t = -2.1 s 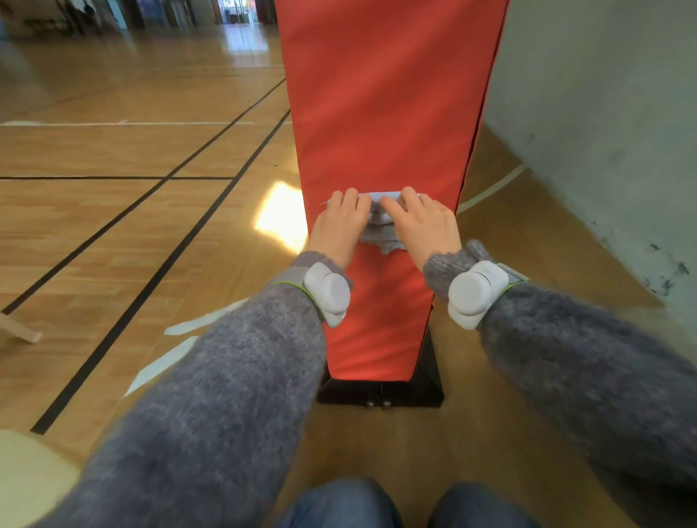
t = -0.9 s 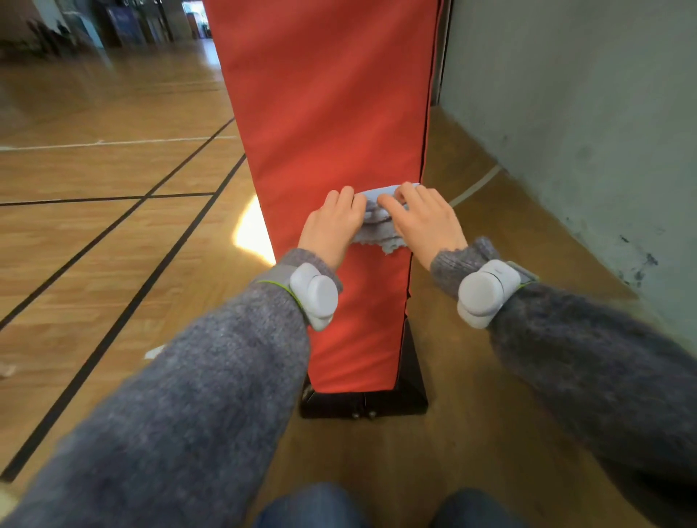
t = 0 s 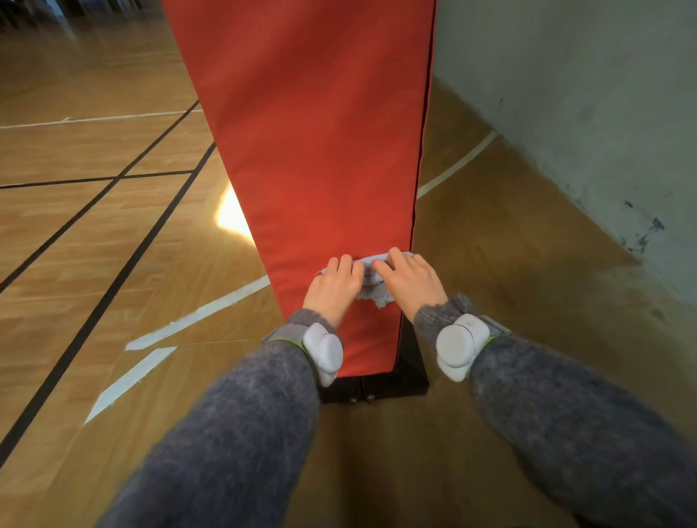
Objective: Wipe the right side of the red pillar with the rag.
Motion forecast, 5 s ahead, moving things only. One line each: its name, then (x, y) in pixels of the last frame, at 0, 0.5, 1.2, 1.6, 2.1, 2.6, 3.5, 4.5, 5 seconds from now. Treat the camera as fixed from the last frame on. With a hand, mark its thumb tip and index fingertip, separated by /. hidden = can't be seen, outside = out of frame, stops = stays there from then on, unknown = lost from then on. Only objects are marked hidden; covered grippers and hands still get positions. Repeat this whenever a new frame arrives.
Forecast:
light blue rag: (374, 275) (364, 282) (347, 245) (344, 292) (331, 249) (347, 322) (315, 317) (353, 315) (365, 315)
left hand: (346, 275)/(350, 276) (340, 279)/(341, 284) (319, 253)/(323, 254) (316, 293)/(323, 294) (308, 258)/(312, 249) (328, 331)/(335, 320) (299, 330)/(300, 314) (335, 326)/(339, 313) (343, 326)/(347, 316)
right hand: (390, 270)/(382, 273) (384, 278)/(376, 278) (374, 240)/(363, 235) (360, 277)/(356, 278) (357, 252)/(345, 237) (361, 335)/(354, 320) (331, 325)/(323, 313) (372, 323)/(365, 310) (381, 325)/(378, 312)

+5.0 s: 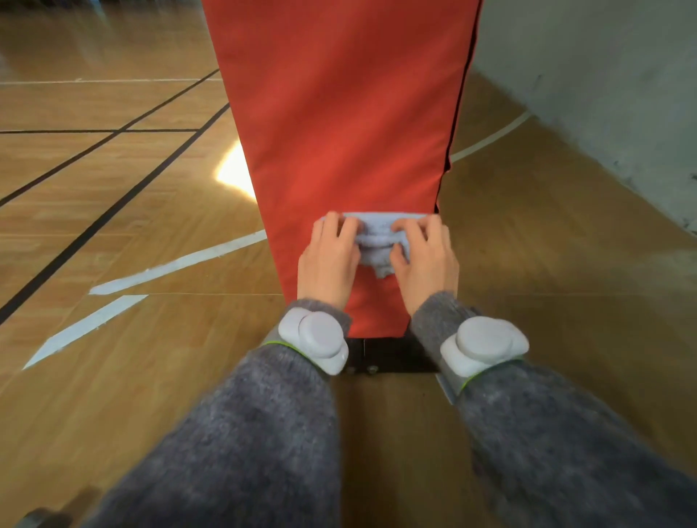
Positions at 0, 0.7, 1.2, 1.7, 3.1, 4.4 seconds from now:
light blue rag: (378, 238) (386, 288) (367, 278) (350, 282) (322, 308) (379, 297)
left hand: (346, 253)/(352, 237) (359, 306)/(364, 288) (335, 299)/(338, 280) (325, 290)/(331, 273) (298, 309)/(302, 300) (355, 301)/(356, 296)
right hand: (398, 256)/(396, 235) (406, 307)/(398, 285) (387, 285)/(382, 274) (372, 289)/(370, 269) (341, 313)/(339, 309) (404, 303)/(400, 294)

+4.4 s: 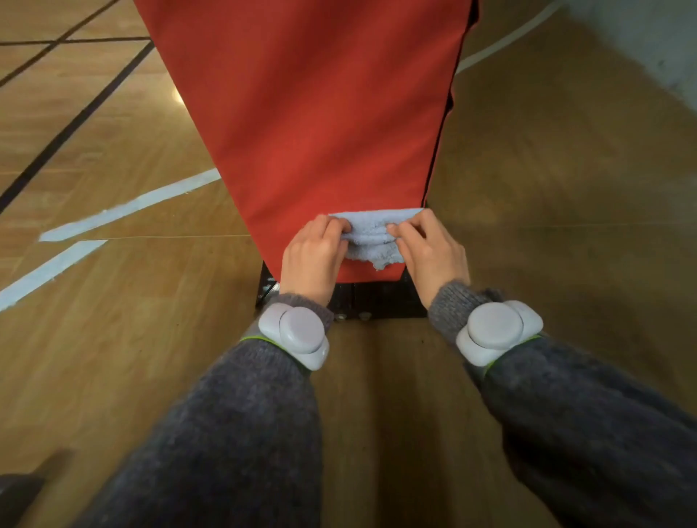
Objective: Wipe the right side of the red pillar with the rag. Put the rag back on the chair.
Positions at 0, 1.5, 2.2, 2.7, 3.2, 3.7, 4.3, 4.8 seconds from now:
light blue rag: (369, 234) (354, 303) (335, 305) (411, 301) (436, 297) (444, 255) hidden hidden
left hand: (339, 240)/(341, 234) (329, 307)/(332, 312) (311, 319)/(315, 302) (384, 321)/(391, 301) (413, 309)/(412, 302) (424, 276)/(418, 259) unknown
right hand: (401, 241)/(396, 230) (379, 309)/(371, 307) (358, 297)/(351, 286) (430, 314)/(423, 288) (458, 288)/(450, 281) (478, 253)/(477, 235) unknown

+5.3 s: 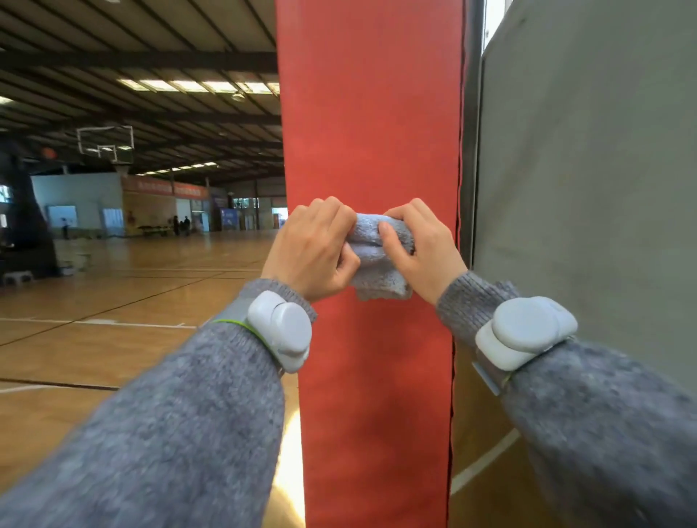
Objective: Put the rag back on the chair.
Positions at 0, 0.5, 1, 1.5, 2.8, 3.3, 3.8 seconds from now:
light blue rag: (371, 254) outside hidden hidden hidden hidden hidden
left hand: (342, 242)/(345, 227) outside unknown
right hand: (384, 222)/(384, 225) outside unknown

